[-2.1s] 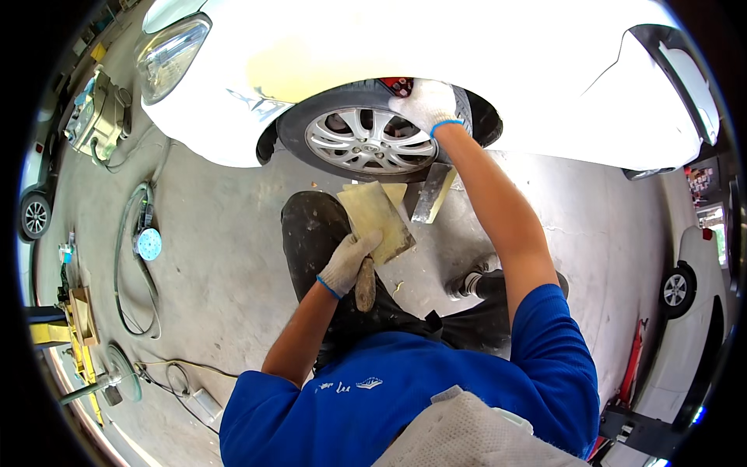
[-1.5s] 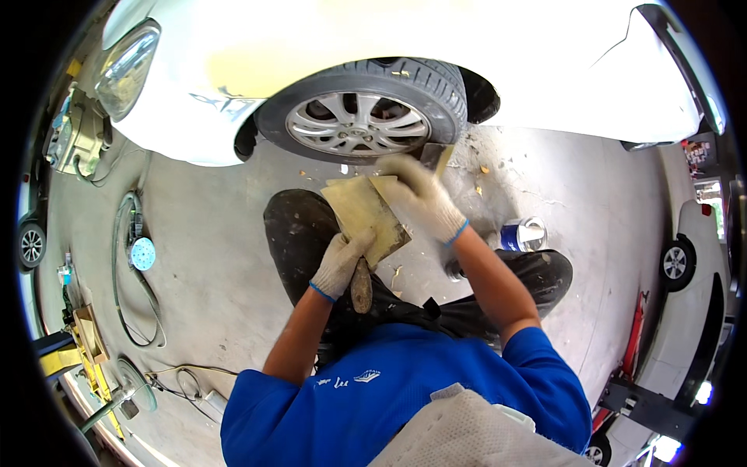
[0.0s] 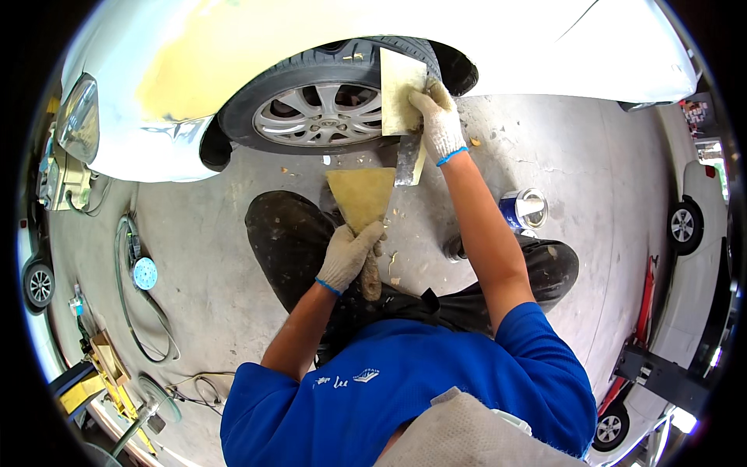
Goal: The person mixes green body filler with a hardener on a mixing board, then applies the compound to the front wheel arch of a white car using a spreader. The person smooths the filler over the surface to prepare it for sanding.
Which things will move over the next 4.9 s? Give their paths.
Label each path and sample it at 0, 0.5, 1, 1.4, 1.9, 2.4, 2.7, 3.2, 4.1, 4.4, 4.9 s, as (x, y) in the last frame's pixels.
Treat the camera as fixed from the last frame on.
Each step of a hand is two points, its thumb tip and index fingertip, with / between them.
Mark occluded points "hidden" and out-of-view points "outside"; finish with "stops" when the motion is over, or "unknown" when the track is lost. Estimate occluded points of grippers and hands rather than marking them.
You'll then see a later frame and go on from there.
wide putty knife with wooden handle: (364, 212) (366, 213) (365, 213) (364, 213) (374, 213) (402, 227) (400, 225) (402, 224) (399, 224) (402, 226) (408, 236)
flat rectangular filler spreader: (403, 92) (346, 126) (378, 96) (397, 82) (395, 80) (386, 89) (391, 88) (394, 94) (380, 91) (375, 90) (392, 91)
left hand: (378, 226)/(382, 241) (382, 227)/(384, 242) (379, 230)/(383, 243) (379, 231)/(382, 244) (388, 231)/(388, 242) (405, 249)/(399, 262) (406, 248)/(398, 262) (405, 251)/(395, 263) (404, 251)/(393, 264) (407, 253)/(396, 265) (408, 263)/(395, 276)
right hand: (414, 94)/(409, 80) (364, 121)/(358, 106) (389, 90)/(390, 75) (406, 82)/(418, 64) (404, 75)/(409, 57) (397, 87)/(402, 66) (399, 85)/(407, 65) (405, 95)/(415, 75) (394, 90)/(399, 71) (385, 92)/(393, 74) (403, 93)/(410, 75)

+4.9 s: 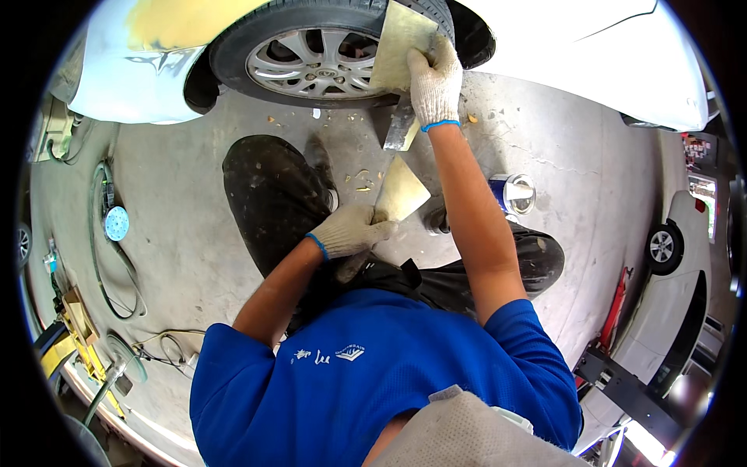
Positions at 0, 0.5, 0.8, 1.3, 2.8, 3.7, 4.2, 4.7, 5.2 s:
wide putty knife with wooden handle: (396, 201) (395, 199) (393, 197) (391, 197) (388, 199) (388, 197) (376, 162) (378, 178) (407, 170)
flat rectangular filler spreader: (403, 48) (395, 57) (399, 58) (392, 56) (389, 57) (402, 54) (406, 209) (406, 244) (444, 252)
left hand: (393, 230)/(377, 242) (393, 227)/(377, 240) (389, 227)/(375, 238) (387, 226)/(375, 236) (387, 228)/(370, 242) (387, 224)/(372, 237) (374, 198)/(372, 203) (387, 220)/(383, 222) (409, 217)/(404, 216)
right hand: (415, 52)/(426, 36) (405, 52)/(417, 35) (412, 54)/(423, 39) (406, 54)/(418, 40) (403, 54)/(417, 39) (417, 57)/(423, 45) (424, 213)/(420, 187) (420, 248)/(415, 219) (460, 260)/(464, 227)

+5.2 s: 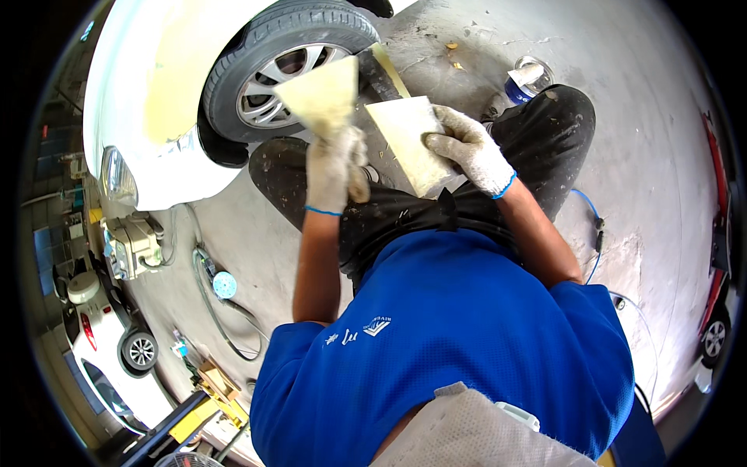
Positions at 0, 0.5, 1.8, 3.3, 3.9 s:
wide putty knife with wooden handle: (323, 103) (353, 83) (307, 95) (342, 90) (353, 92)
flat rectangular filler spreader: (412, 142) (413, 141) (410, 130) (419, 126) (401, 142)
left hand: (350, 130)/(356, 134) (379, 113)/(374, 120) (315, 105)/(335, 108) (372, 111)/(376, 106) (376, 109)/(379, 109)
right hand: (428, 139)/(419, 112) (427, 139)/(418, 119) (428, 140)/(416, 113) (438, 129)/(430, 111) (414, 146)/(407, 134)

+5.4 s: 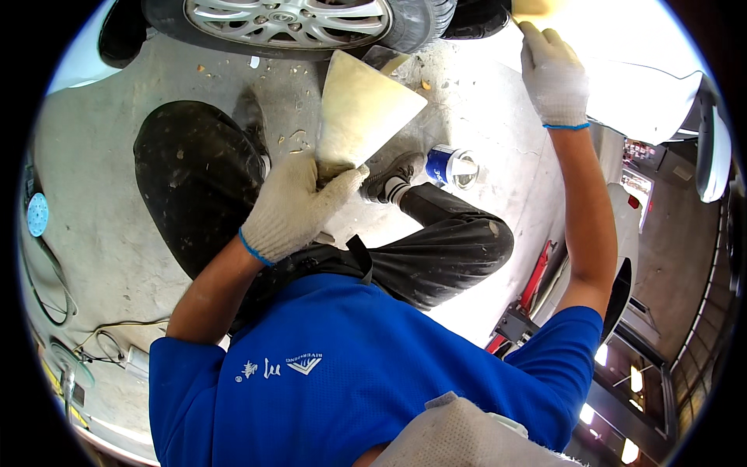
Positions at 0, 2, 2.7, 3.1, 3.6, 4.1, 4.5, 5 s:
wide putty knife with wooden handle: (356, 123) (376, 213) (431, 126) (394, 96) (311, 108) (303, 116) (354, 116) (352, 152)
flat rectangular filler spreader: (537, 12) (366, 256) (391, 170) (363, 156) (312, 172) (310, 180) (342, 179) (350, 204)
left hand: (362, 177)/(351, 188) (371, 248)/(365, 237) (412, 163)/(395, 141) (370, 150)/(354, 130) (305, 172)/(289, 155) (304, 167)/(295, 160) (346, 163)/(330, 160) (353, 184)/(340, 186)
right hand: (527, 40)/(525, 25) (392, 229)/(379, 209) (333, 346)/(330, 346) (337, 291)/(333, 292) (356, 265)/(352, 272) (442, 217)/(439, 216) (425, 221)/(434, 220) (446, 225)/(446, 232)

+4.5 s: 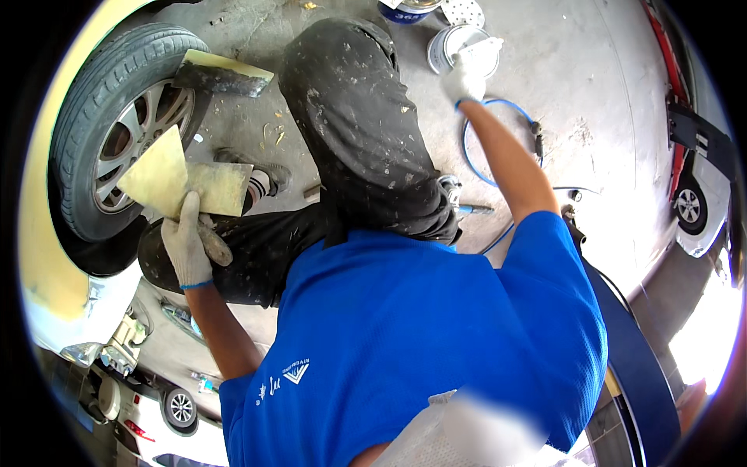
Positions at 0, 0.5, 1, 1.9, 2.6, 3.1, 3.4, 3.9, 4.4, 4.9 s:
wide putty knife with wooden handle: (161, 180) (224, 151) (220, 146) (161, 176) (109, 277) (114, 263) (109, 258) stops
flat rectangular filler spreader: (218, 188) (274, 170) (272, 165) (268, 168) (497, 58) (474, 56) (475, 56) (478, 58) (469, 66) (468, 68)
round metal can lid: (463, 48) (470, 56) (403, 41) stops
pale scrap of card: (482, 55) (507, 59) (523, 70) hidden (452, 149) hidden hidden hidden hidden hidden
left hand: (192, 194)/(199, 192) (247, 166)/(256, 168) (244, 160)/(254, 162) (241, 187)/(233, 168) (134, 266)/(133, 256) (134, 263)/(137, 255) (130, 263)/(133, 254) (130, 265)/(133, 256) (130, 263)/(132, 254) (129, 262)/(131, 250)
right hand: (446, 69)/(459, 59) (489, 50)/(502, 56) (517, 65)/(521, 61) (326, 148)/(312, 110) (505, 64)/(503, 59) (481, 51)/(477, 43) (482, 51)/(476, 44) (480, 57)/(474, 50) (471, 68)/(472, 55) (470, 74)/(467, 62)

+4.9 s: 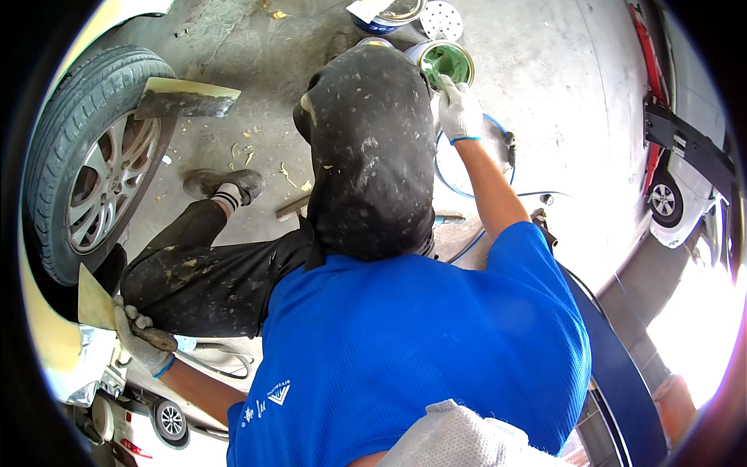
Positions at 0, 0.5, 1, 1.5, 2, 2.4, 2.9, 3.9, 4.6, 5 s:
wide putty knife with wooden handle: (98, 305) (99, 308) (97, 307) (96, 308) (97, 308) (95, 304) (99, 304) (64, 269) (66, 310) (75, 305)
flat rectangular filler spreader: (444, 84) (465, 77) (455, 69) (453, 76) (450, 72) (458, 76) (482, 66) hidden hidden hidden
left hand: (116, 308)/(115, 295) (117, 307)/(117, 295) (119, 309)/(119, 298) (116, 309)/(115, 300) (116, 310)/(115, 296) (116, 306)/(116, 292) (119, 306)/(121, 295) (138, 308)/(80, 261) (147, 347)/(94, 291) (154, 343)/(105, 286)
right hand: (445, 91)/(443, 78) (469, 85)/(472, 73) (458, 67)/(457, 61) (458, 75)/(455, 71) (457, 76)/(458, 67) (474, 80)/(475, 71) (499, 82)/(500, 67) (233, 361)/(113, 453) unknown

